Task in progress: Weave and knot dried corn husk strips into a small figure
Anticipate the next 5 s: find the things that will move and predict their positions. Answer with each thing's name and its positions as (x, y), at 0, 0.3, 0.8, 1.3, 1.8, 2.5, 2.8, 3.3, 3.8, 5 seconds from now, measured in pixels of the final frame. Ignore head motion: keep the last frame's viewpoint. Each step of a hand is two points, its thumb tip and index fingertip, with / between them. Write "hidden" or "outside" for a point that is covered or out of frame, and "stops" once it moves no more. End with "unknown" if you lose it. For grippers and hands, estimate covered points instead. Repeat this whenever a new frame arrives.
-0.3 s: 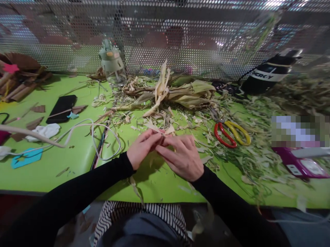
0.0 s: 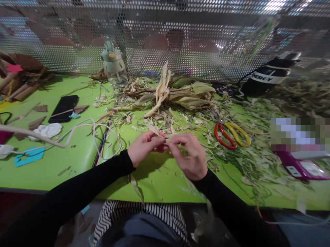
pale knotted corn husk strip: (163, 137) (166, 138) (163, 138) (166, 137) (165, 136) (165, 137) (166, 141) (170, 144) stops
left hand: (169, 138)/(165, 137) (172, 142)/(167, 140) (164, 141)/(163, 137) (166, 137)/(162, 136) (165, 135)/(161, 135) (169, 144)/(164, 144) (173, 151)/(170, 149) (171, 153)/(168, 157) (168, 146)/(166, 150) (169, 145)/(170, 148)
right hand: (170, 144)/(169, 146) (171, 139)/(172, 139) (167, 144)/(166, 143) (171, 139)/(172, 139) (173, 138)/(170, 134) (168, 142)/(167, 142) (167, 142)/(166, 138) (172, 139)/(170, 140) (181, 135)/(174, 136) (169, 145)/(170, 146)

